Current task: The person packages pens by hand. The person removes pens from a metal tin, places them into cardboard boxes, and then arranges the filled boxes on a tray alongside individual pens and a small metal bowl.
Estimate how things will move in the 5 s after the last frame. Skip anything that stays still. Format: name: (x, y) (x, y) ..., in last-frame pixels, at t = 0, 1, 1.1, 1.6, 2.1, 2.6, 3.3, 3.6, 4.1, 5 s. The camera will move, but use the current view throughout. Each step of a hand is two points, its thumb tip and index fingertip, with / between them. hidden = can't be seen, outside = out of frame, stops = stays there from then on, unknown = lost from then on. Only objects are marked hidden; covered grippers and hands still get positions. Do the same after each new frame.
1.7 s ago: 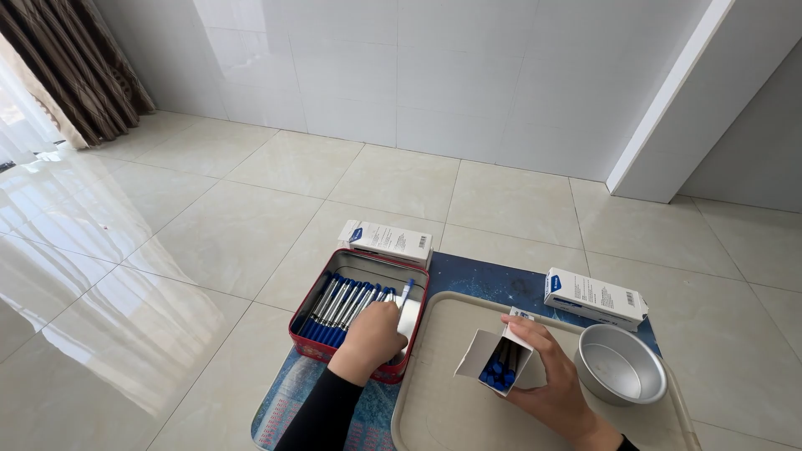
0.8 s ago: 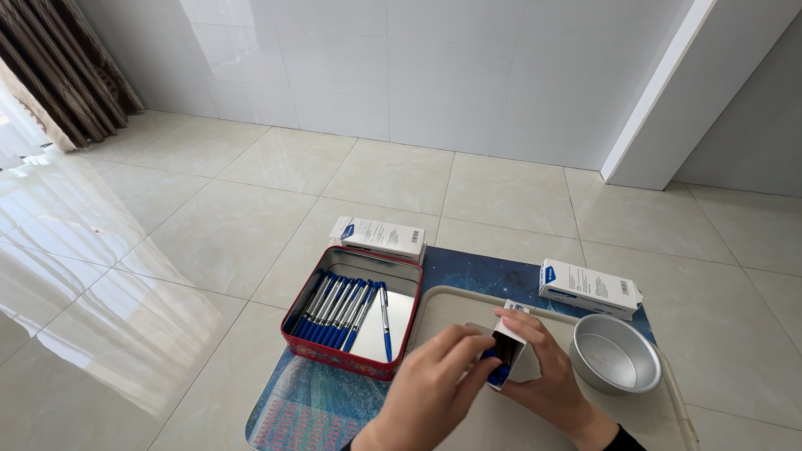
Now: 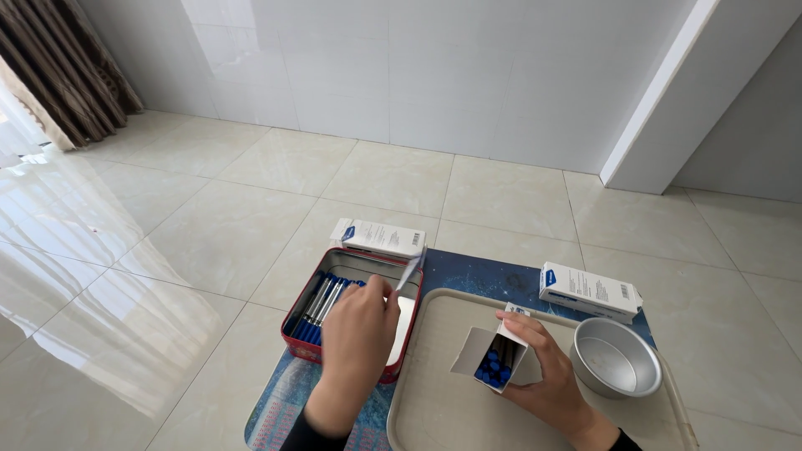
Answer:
silver pen with blue cap: (367, 316) (367, 316) (380, 298) (380, 302) (485, 372) hidden hidden hidden hidden hidden
silver pen with blue cap: hidden hidden hidden hidden (355, 316) (355, 316) (377, 300) (456, 368) hidden hidden
left hand: (394, 296)/(384, 304) (430, 323)/(434, 313) (385, 321)/(372, 318) (382, 307)/(366, 311) (477, 396)/(462, 393) (432, 345)/(452, 328) (371, 308)/(368, 310) (436, 393)/(431, 368) (526, 387)/(505, 367) (401, 322)/(386, 302)
right hand: (483, 382)/(506, 326) (485, 382)/(508, 326) (486, 383)/(508, 326) (483, 384)/(505, 326) (481, 385)/(502, 328) (484, 384)/(506, 327) (482, 387)/(505, 329) (480, 384)/(503, 328) (504, 371)/(502, 332) (482, 385)/(507, 328)

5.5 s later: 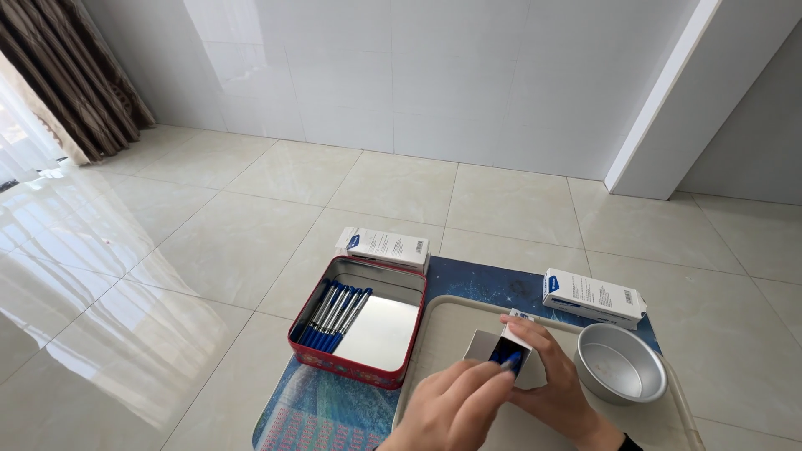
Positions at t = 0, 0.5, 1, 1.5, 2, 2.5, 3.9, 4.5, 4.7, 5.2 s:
silver pen with blue cap: (350, 318) (350, 318) (355, 296) (379, 274) (501, 371) hidden hidden hidden hidden hidden
silver pen with blue cap: (343, 317) (343, 317) (343, 317) (343, 317) (343, 317) (343, 317) (515, 365) hidden hidden hidden
silver pen with blue cap: hidden hidden hidden hidden (332, 320) (332, 320) (332, 320) (347, 296) (358, 304) (477, 382)
left hand: (505, 394)/(506, 377) (451, 342)/(479, 328) (358, 319)/(361, 316) (381, 301)/(383, 281) (505, 374)/(506, 348) (403, 302)/(413, 290) (518, 380)/(524, 344) (339, 315)/(346, 311) (344, 317)/(350, 310) (495, 388)/(485, 357)

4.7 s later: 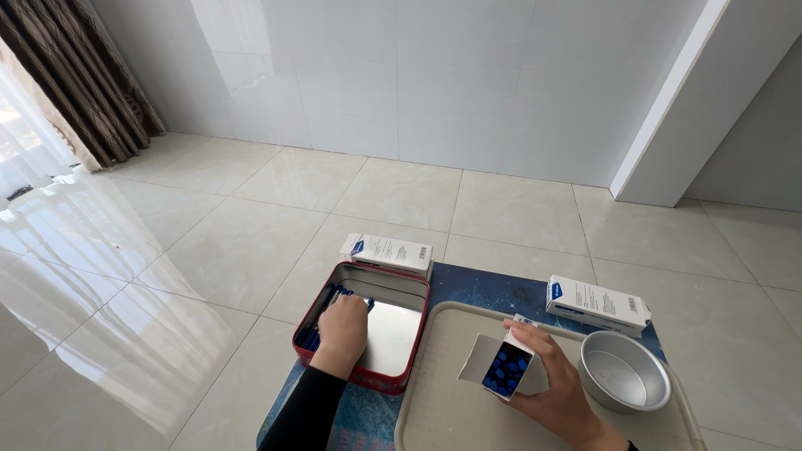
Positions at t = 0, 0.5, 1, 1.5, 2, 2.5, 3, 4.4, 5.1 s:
silver pen with blue cap: (366, 307) (485, 379) (522, 365) hidden hidden hidden hidden hidden hidden
silver pen with blue cap: (337, 321) (337, 321) (337, 321) (346, 301) (365, 293) (488, 367) hidden hidden hidden
silver pen with blue cap: hidden (338, 321) (338, 321) (338, 321) (338, 321) (338, 321) hidden (516, 361) hidden
silver pen with blue cap: hidden (322, 317) (322, 317) (322, 317) (322, 317) (322, 317) (322, 317) (322, 317) (362, 294)
left hand: (353, 320)/(358, 313) (503, 387)/(493, 356) (521, 380)/(519, 348) (328, 317)/(340, 316) (385, 308)/(386, 297) (501, 375)/(500, 345) (386, 300)/(379, 305) (514, 380)/(511, 347) (354, 311)/(355, 308)

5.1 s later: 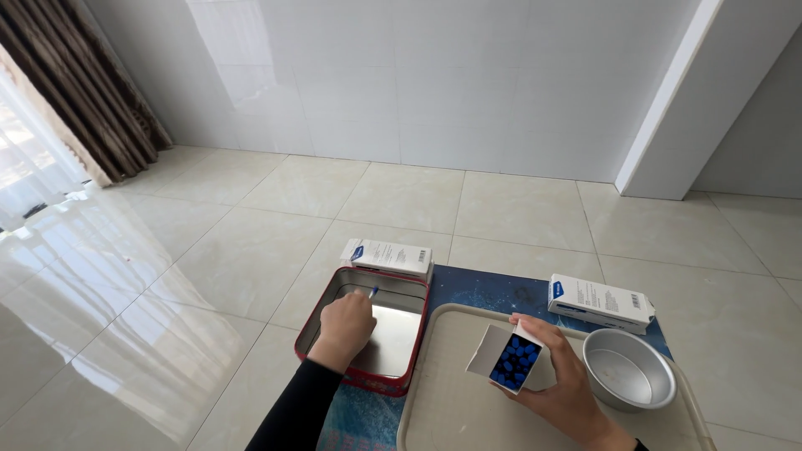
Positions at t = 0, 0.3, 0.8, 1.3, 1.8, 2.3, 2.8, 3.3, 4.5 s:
white cardboard box for capped blue pens: (515, 360) (515, 362) (525, 359) (530, 376) (527, 366) (526, 366) (521, 368) (521, 368) (525, 363)
silver pen with blue cap: (368, 299) (456, 315) (487, 316) (524, 317) (567, 319) (555, 322) hidden hidden hidden
left hand: (361, 316)/(362, 313) (436, 339)/(454, 313) (505, 382)/(494, 361) (554, 303)/(558, 322) (563, 310)/(553, 302) (550, 318)/(548, 312) (546, 345)/(540, 311) (539, 316)/(525, 329) (539, 339)/(515, 345)
right hand: (498, 391)/(523, 325) (498, 393)/(523, 327) (500, 383)/(523, 328) (523, 367)/(547, 315) (521, 370)/(539, 307) (519, 373)/(537, 312) (511, 378)/(548, 304) (511, 376)/(542, 309) (516, 370)/(553, 311)

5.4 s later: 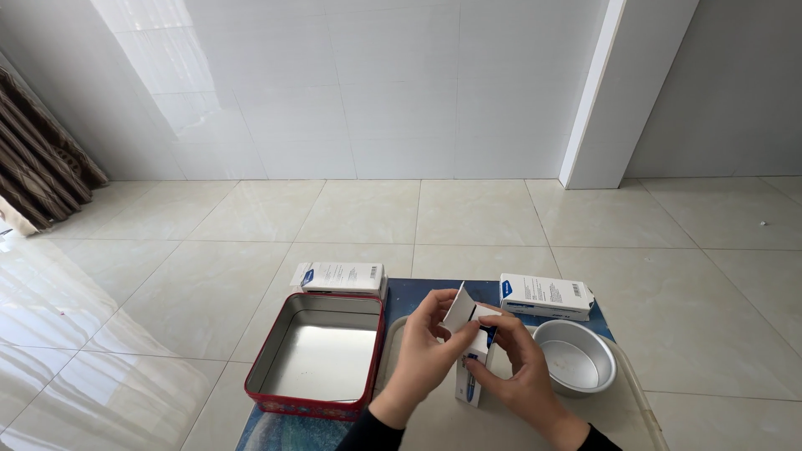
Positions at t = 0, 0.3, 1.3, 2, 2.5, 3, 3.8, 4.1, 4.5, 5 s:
white cardboard box for capped blue pens: (472, 356) (474, 350) (475, 346) (334, 261) (339, 281) stops
white TL-027 pen box with torn flap: (545, 297) (545, 297) (545, 297) (545, 297) (545, 308) (433, 328) (286, 340) (273, 342) (194, 377) (247, 371)
bunch of clear blue pens: hidden hidden hidden hidden hidden hidden (332, 352) (318, 360) (315, 375) (300, 383)
left hand: (472, 323)/(468, 300) (503, 349)/(484, 315) (481, 338)/(485, 319) (300, 248)/(296, 246) (320, 274)/(306, 262) (423, 380)/(394, 294) (303, 339)/(234, 340) (288, 337)/(214, 342) (225, 370)/(141, 368) (259, 410)/(164, 379)
right hand: (470, 362)/(478, 322) (468, 362)/(493, 307) (472, 354)/(484, 317) (507, 322)/(518, 289) (544, 333)/(547, 300) (444, 364)/(438, 311) (330, 383)/(320, 333) (303, 391)/(301, 334) (310, 399)/(305, 370) (313, 384)/(289, 300)

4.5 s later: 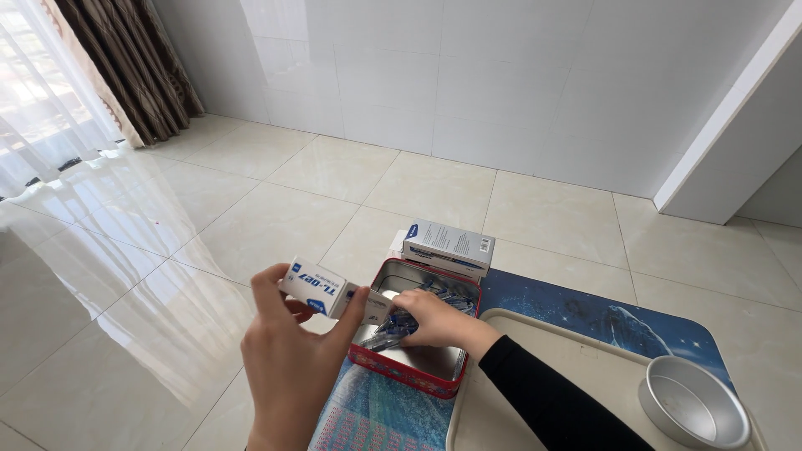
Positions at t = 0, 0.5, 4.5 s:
white TL-027 pen box with torn flap: (332, 294) (385, 301) (589, 304)
bunch of clear blue pens: (401, 326) (424, 317) (424, 317)
left hand: (365, 294)/(291, 273) (396, 340)/(319, 288) (406, 315)/(408, 314)
right hand: (395, 346)/(392, 319) (457, 329)/(429, 245) (605, 405)/(599, 402)

